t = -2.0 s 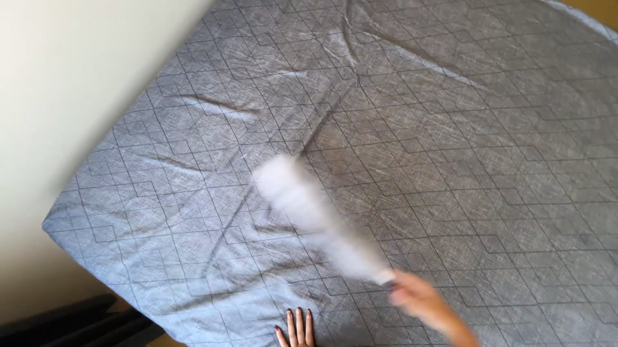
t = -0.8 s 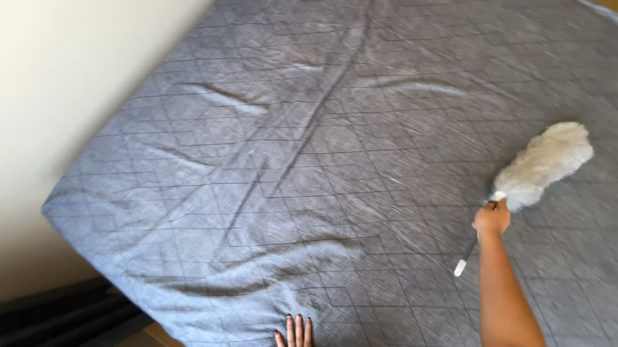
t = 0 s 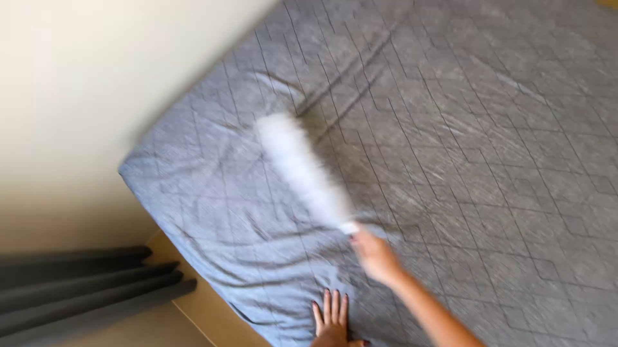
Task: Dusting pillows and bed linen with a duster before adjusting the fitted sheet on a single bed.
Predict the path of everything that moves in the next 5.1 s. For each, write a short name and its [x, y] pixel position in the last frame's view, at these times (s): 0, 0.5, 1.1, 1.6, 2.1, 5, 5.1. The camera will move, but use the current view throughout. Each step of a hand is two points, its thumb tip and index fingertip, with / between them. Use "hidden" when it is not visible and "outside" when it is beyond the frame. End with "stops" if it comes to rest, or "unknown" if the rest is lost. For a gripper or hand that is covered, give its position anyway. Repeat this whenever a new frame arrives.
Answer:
fluffy grey-white duster: [311, 183] [379, 206] [412, 215] outside [486, 277] [213, 237] [191, 204]
left hand: [367, 343]/[344, 294] [358, 337]/[357, 321] outside outside outside unknown
right hand: [359, 243]/[352, 229] [379, 270]/[380, 279] [440, 291]/[440, 273] outside outside/[495, 346] [238, 226]/[234, 224] [264, 192]/[261, 191]

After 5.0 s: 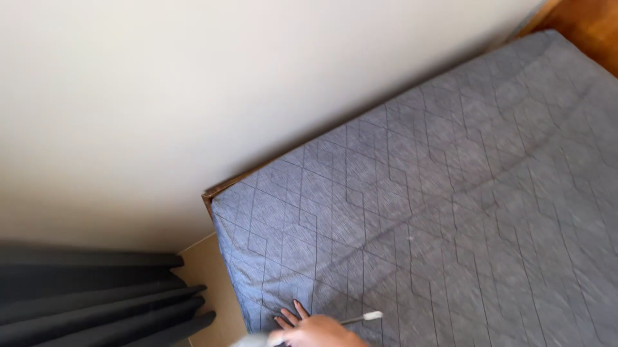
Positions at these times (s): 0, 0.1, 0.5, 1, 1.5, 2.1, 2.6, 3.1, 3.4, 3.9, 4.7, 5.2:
fluffy grey-white duster: [263, 340] [252, 289] [452, 244] [289, 279] [306, 295] outside outside outside outside outside outside outside
right hand: [295, 337]/[290, 330] [336, 308]/[331, 301] [415, 296]/[416, 297] [356, 345]/[355, 328] outside outside outside outside outside outside outside outside

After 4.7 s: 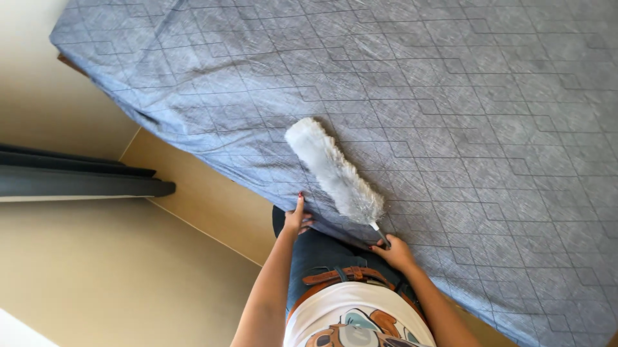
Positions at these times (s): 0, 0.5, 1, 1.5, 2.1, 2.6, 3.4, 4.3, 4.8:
fluffy grey-white duster: [341, 181] [339, 182] [339, 131] [242, 164] [102, 201] [117, 183] [125, 177] hidden hidden
grey diamond-patterned fitted sheet: [406, 82] [406, 82] [406, 82] [406, 82] [406, 82] [267, 8] outside [200, 7] outside
left hand: [301, 196]/[301, 210] [305, 199]/[309, 215] [306, 207]/[310, 231] [278, 222]/[292, 224] [171, 202]/[181, 202] [182, 198]/[188, 199] [183, 189]/[187, 191] unknown
right hand: [373, 248]/[381, 245] [374, 244]/[374, 246] [377, 207]/[378, 207] [314, 213]/[309, 218] [215, 186]/[211, 159] [224, 146]/[233, 146] [168, 139]/[180, 138] [134, 80]/[151, 75] [129, 76]/[146, 83]

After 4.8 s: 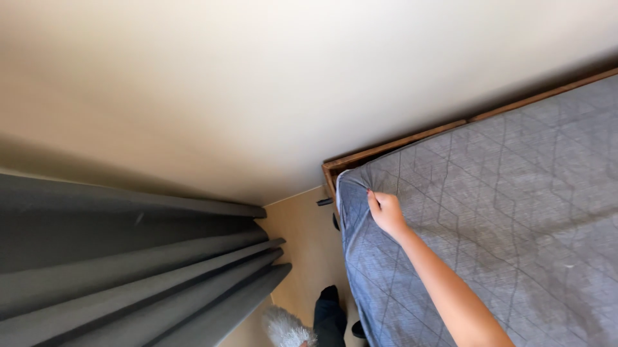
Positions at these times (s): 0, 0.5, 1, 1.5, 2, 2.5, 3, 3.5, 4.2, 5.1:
fluffy grey-white duster: hidden [306, 306] [312, 249] [413, 216] [415, 222] stops
grey diamond-patterned fitted sheet: [521, 222] [595, 261] [589, 308] outside outside outside outside outside outside outside
right hand: [367, 195]/[373, 209] outside [389, 334]/[419, 336] [413, 346]/[422, 343] outside outside outside outside outside outside

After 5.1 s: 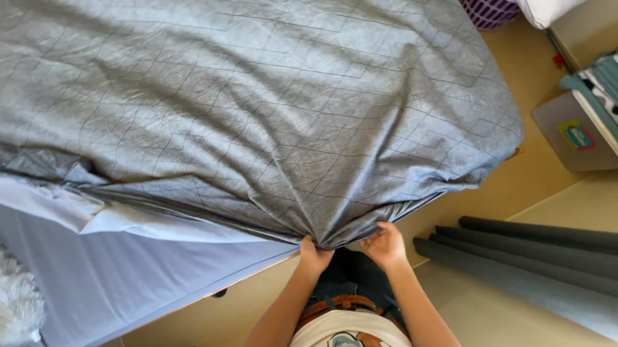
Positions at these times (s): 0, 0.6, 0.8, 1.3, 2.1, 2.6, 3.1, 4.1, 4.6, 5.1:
grey diamond-patterned fitted sheet: [280, 101] [299, 77] [289, 85] [283, 96] [260, 118] [239, 112] [242, 117] [283, 123] [243, 127] [229, 118]
left hand: [316, 231]/[325, 222] [310, 199]/[318, 196] [308, 221]/[306, 230] [310, 211]/[307, 221] [277, 260]/[276, 263] [347, 226]/[366, 214] [335, 215]/[326, 225] [331, 290]/[304, 278] [318, 316]/[309, 313] [339, 305]/[326, 303]
right hand: [376, 222]/[369, 221] [464, 169]/[440, 168] [463, 179]/[441, 186] [470, 130]/[458, 138] [397, 227]/[399, 234] [354, 248]/[353, 250] [375, 196]/[363, 201] [381, 154]/[372, 143] [326, 184]/[321, 182] [364, 220]/[363, 214]

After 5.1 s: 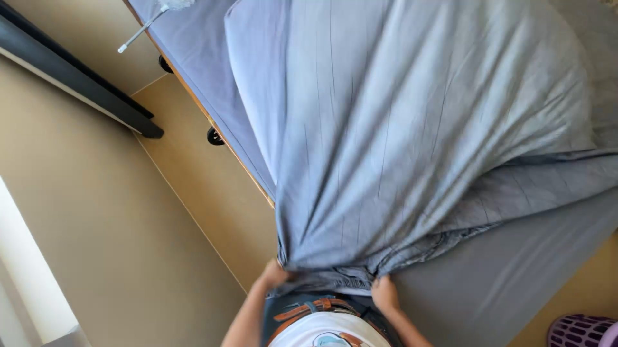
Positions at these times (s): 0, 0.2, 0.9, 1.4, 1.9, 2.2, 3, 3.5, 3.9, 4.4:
grey diamond-patterned fitted sheet: [415, 111] [427, 104] [430, 96] [416, 103] [422, 113] [418, 121] [400, 147] [459, 154] [491, 183] [475, 181]
left hand: [297, 265]/[294, 253] [307, 263]/[307, 252] [294, 238]/[296, 233] [300, 241]/[299, 236] [305, 241]/[301, 234] [305, 244]/[306, 242] [293, 257]/[300, 255] [399, 307]/[401, 301] [407, 319]/[412, 318] [396, 329]/[401, 334]
right hand: [377, 274]/[382, 272] [400, 257]/[398, 260] [459, 198]/[448, 201] [442, 224]/[434, 231] [440, 229]/[436, 234] [416, 220]/[432, 225] [372, 260]/[364, 253] [422, 294]/[409, 287] [450, 317]/[437, 306] [431, 328]/[421, 322]

